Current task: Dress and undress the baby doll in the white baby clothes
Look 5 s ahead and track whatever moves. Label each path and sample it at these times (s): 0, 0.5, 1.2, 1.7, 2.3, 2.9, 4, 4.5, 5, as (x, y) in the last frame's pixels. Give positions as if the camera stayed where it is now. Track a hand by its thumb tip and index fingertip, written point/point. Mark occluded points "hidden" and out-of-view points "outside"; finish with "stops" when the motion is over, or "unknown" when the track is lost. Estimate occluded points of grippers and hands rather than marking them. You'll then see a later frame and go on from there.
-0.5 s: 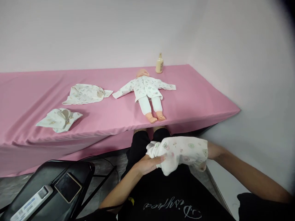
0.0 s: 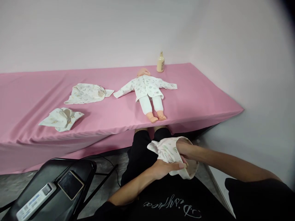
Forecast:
white printed baby pants: (172, 153) (159, 145) (161, 140) (156, 134) (156, 126) (154, 126) (154, 122) (151, 120) (149, 119)
left hand: (184, 166)/(184, 162) (150, 135)/(154, 135) (149, 126)/(153, 125) (144, 123)/(148, 119) (142, 111)/(148, 106) (142, 109)/(149, 109) (139, 107)/(147, 103) (139, 108)/(146, 102) (138, 109)/(141, 102)

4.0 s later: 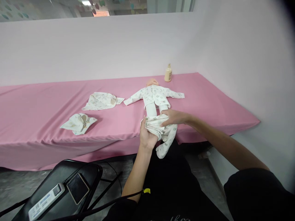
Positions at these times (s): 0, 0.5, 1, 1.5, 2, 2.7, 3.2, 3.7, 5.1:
white printed baby pants: (161, 131) (159, 129) (157, 127) (154, 126) (153, 126) (154, 128) (162, 127) (159, 125) (159, 121)
left hand: (147, 116)/(155, 112) (148, 117)/(154, 111) (147, 118)/(150, 110) (148, 117)/(150, 112) (153, 135)/(153, 134) (164, 110)/(160, 106) (159, 111)/(156, 106) (158, 108)/(156, 104) unknown
right hand: (163, 127)/(162, 121) (161, 113)/(162, 115) (158, 107)/(156, 105) (155, 114)/(157, 110) (156, 106)/(155, 103) (163, 145)/(166, 137) (178, 130)/(184, 135) (173, 134)/(177, 135) (169, 132)/(168, 127)

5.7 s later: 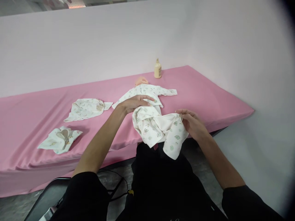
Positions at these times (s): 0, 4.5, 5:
right hand: (180, 115)/(178, 113) (200, 135)/(189, 132) (186, 130)/(177, 123)

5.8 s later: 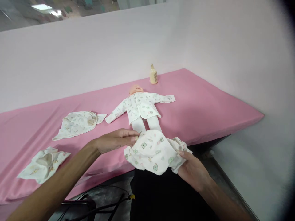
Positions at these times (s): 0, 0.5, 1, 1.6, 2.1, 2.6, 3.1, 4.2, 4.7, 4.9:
white printed baby pants: (155, 152) (152, 158) (154, 155) (150, 159) (151, 157) (160, 150) (163, 150) (162, 146) (154, 140) (154, 138)
left hand: (139, 138)/(141, 140) (150, 142)/(145, 148) (152, 146)/(151, 150) (154, 133)/(163, 134) (158, 125)/(166, 119) (156, 134)/(163, 131) (157, 133)/(165, 131) (164, 138)/(165, 134) (155, 125)/(157, 122) (153, 121)/(154, 119)
right hand: (178, 149)/(170, 136) (160, 153)/(155, 140) (159, 144)/(155, 134) (160, 154)/(160, 142) (164, 153)/(165, 142) (180, 142)/(175, 134) (174, 146)/(172, 144) (173, 135)/(167, 128) (172, 137)/(166, 128) unknown

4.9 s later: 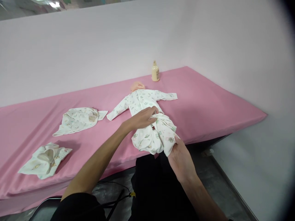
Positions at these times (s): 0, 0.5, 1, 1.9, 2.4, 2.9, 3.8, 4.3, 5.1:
white printed baby pants: (157, 135) (156, 135) (155, 135) (153, 133) (153, 127) (152, 132) (150, 133) (150, 135) (153, 128)
left hand: (156, 118)/(157, 116) (155, 119)/(155, 117) (151, 118)/(150, 116) (125, 120)/(124, 119) (126, 111)/(123, 111) (161, 158)/(155, 155) (138, 156)/(139, 164) (135, 146)/(132, 147) (128, 112)/(127, 115)

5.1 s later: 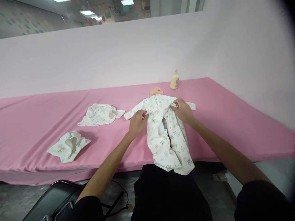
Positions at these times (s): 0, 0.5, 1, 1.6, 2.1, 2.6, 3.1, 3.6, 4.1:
white printed baby pants: (168, 136) (168, 138) (168, 142) (168, 143) stops
left hand: (147, 115)/(145, 118) (146, 118)/(145, 114) (150, 119)/(149, 119) (149, 105)/(145, 109) (146, 99)/(146, 102) (149, 102)/(149, 105) (144, 107)/(144, 105) (148, 114)/(147, 116) (146, 113)/(146, 114)
right hand: (173, 107)/(173, 105) (180, 113)/(177, 113) (175, 116)/(174, 115) (169, 106)/(177, 108) (170, 99)/(173, 102) (171, 100)/(172, 102) (174, 105)/(177, 107) (173, 113)/(174, 115) (173, 112)/(174, 112)

